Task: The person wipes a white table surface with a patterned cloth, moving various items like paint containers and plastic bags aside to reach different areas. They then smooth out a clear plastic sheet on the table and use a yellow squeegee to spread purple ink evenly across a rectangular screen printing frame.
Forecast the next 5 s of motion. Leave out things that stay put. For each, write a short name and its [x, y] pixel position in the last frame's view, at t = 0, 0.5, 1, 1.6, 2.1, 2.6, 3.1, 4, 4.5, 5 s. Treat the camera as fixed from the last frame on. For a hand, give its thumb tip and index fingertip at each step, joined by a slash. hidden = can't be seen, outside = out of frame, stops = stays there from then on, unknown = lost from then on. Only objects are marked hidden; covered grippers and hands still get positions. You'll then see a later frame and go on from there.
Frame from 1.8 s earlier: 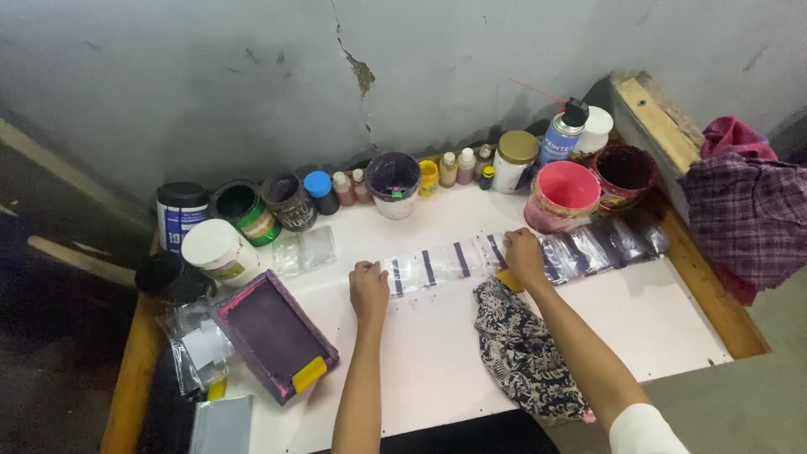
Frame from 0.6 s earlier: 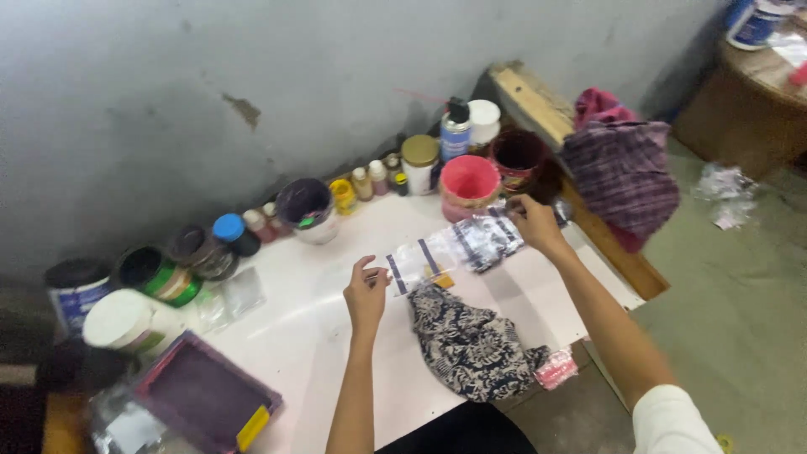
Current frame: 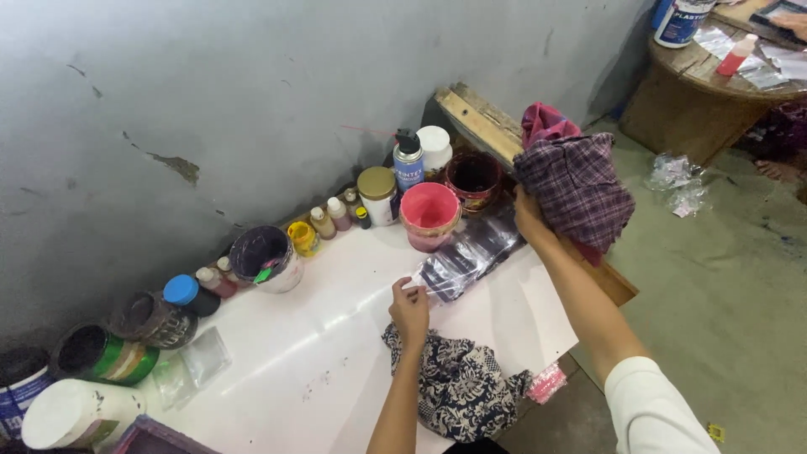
black and white patterned cloth: [462, 383] [462, 383] [462, 383] [462, 383] [462, 383] [462, 383] [462, 383] [443, 385] [411, 402] [411, 402]
left hand: [419, 290]/[409, 280] [425, 286]/[416, 280] [423, 281]/[412, 274] [453, 278]/[448, 272] [458, 270]/[448, 268] [461, 270]/[449, 265] [425, 285]/[419, 278] [410, 393]/[409, 382] [368, 419]/[366, 415] [344, 419]/[345, 420]
right hand: [518, 186]/[516, 191] [517, 196]/[516, 190] [515, 203]/[508, 190] [513, 220]/[510, 198] [494, 221]/[492, 215] [493, 238]/[489, 222] [471, 255]/[464, 241] [433, 404]/[420, 378] [390, 413]/[406, 409] [386, 394]/[396, 380]

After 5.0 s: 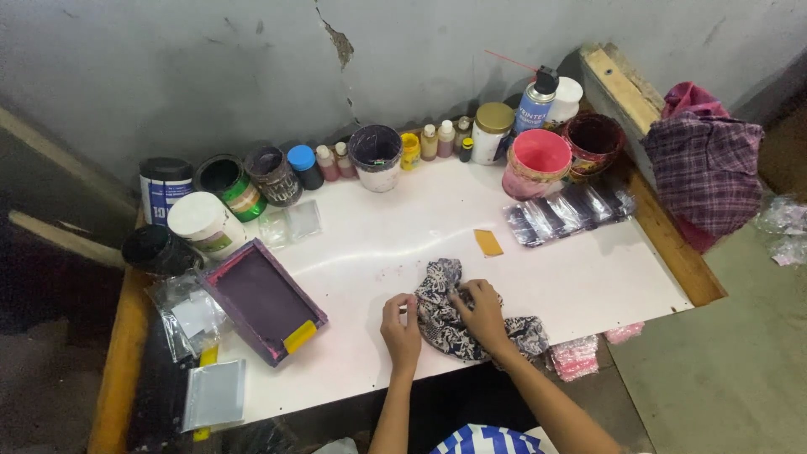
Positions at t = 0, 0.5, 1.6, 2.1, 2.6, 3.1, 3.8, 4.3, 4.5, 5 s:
black and white patterned cloth: [462, 318] [476, 319] [457, 319] [495, 323] [475, 287] [490, 320] [444, 294] [460, 316] [441, 305] [466, 297]
left hand: [413, 299]/[412, 301] [445, 312]/[426, 301] [373, 314]/[374, 306] [376, 312]/[373, 305] [376, 310]/[375, 303] [378, 310]/[379, 303] [379, 311]/[381, 305] stops
right hand: [449, 296]/[459, 291] [487, 269]/[491, 268] [366, 301]/[356, 280] [430, 290]/[417, 270] [423, 241]/[404, 224] [422, 282]/[404, 272] [363, 227]/[350, 216] [377, 315]/[364, 291] [360, 264]/[355, 247] [441, 206]/[457, 190]

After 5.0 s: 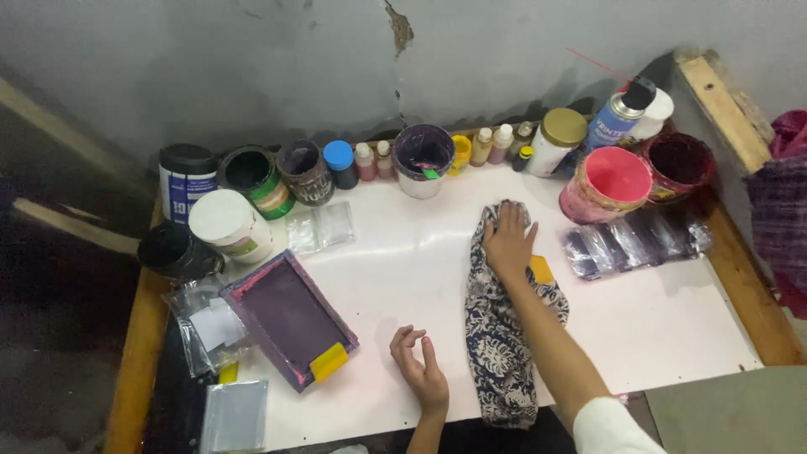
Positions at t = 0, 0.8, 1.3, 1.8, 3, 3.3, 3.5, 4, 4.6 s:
black and white patterned cloth: [504, 322] [502, 320] [502, 358] [473, 383] [484, 365] [483, 389] [469, 371] [491, 338] [479, 367]
left hand: [422, 340]/[425, 334] [425, 339]/[428, 333] [430, 339]/[432, 331] [413, 343]/[419, 334] [411, 346]/[414, 337] [416, 344]/[408, 333] [414, 347]/[409, 337] [479, 347]/[465, 327] [470, 308]/[469, 311]
right hand: [488, 220]/[507, 202] [488, 217]/[510, 198] [497, 277]/[524, 256] [420, 326]/[417, 291] [434, 282]/[443, 250] [393, 355]/[373, 327] [369, 314]/[351, 295] [460, 236]/[475, 214] [479, 303]/[469, 287]

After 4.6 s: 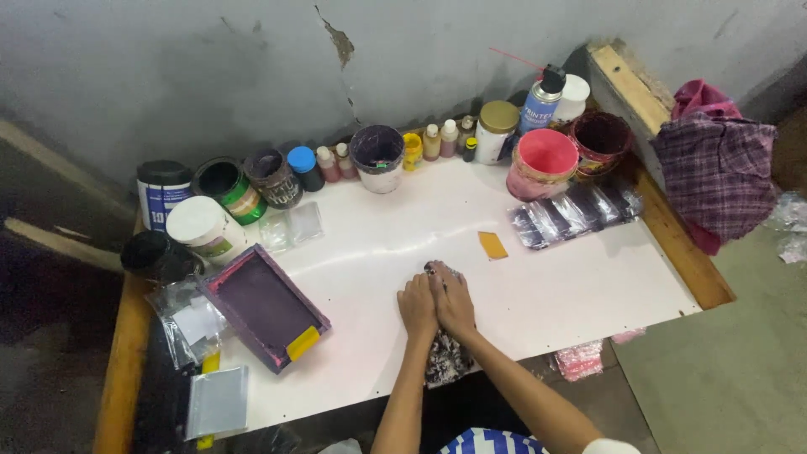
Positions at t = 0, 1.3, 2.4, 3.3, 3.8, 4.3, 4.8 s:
black and white patterned cloth: [444, 334] [511, 312] [461, 318] [461, 308] [443, 311] [447, 296] [437, 276]
left hand: [432, 284]/[433, 286] [391, 285]/[393, 285] [411, 282]/[413, 294] [430, 282]/[427, 307] [402, 286]/[409, 296] [381, 260]/[387, 259] [374, 279]/[374, 273]
right hand: [435, 274]/[429, 263] [515, 316]/[532, 277] [465, 324]/[471, 289] [462, 276]/[470, 280] [459, 297]/[456, 290] [456, 241]/[454, 237] [416, 270]/[414, 262]

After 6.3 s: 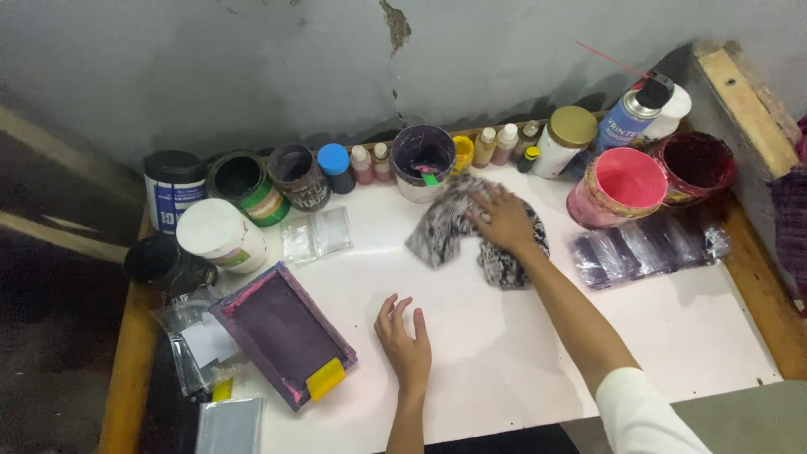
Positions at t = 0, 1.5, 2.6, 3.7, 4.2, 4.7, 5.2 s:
black and white patterned cloth: [477, 227] [513, 340] [516, 343] [512, 341] stops
left hand: [416, 312]/[411, 301] [470, 309]/[454, 296] [452, 308]/[455, 299] [456, 309]/[459, 311] [457, 307]/[459, 312] [453, 308]/[447, 328] [452, 305]/[448, 323]
right hand: [463, 210]/[465, 186] [465, 344]/[468, 344] [470, 347]/[461, 338] [463, 351]/[462, 344] stops

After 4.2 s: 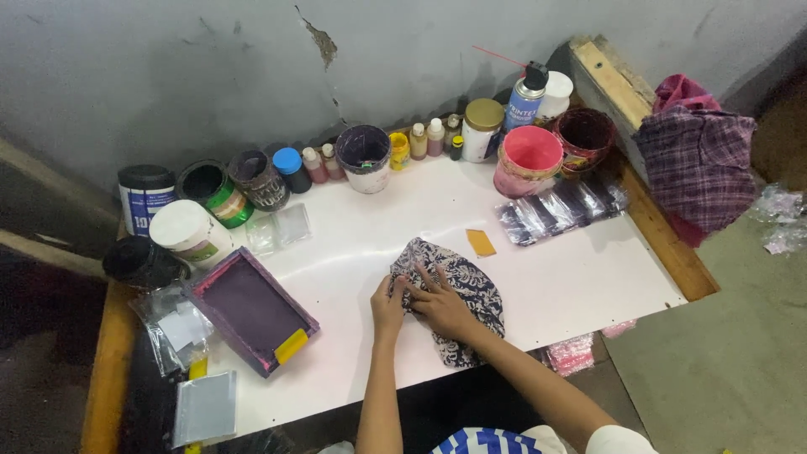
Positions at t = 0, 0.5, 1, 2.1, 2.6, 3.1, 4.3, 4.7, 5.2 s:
left hand: [402, 272]/[408, 280] [401, 275]/[400, 296] [400, 274]/[400, 291] [404, 278]/[396, 287] [399, 279]/[394, 291] [399, 280]/[396, 291] [407, 284]/[400, 279] [403, 282]/[391, 269] [394, 282]/[399, 299]

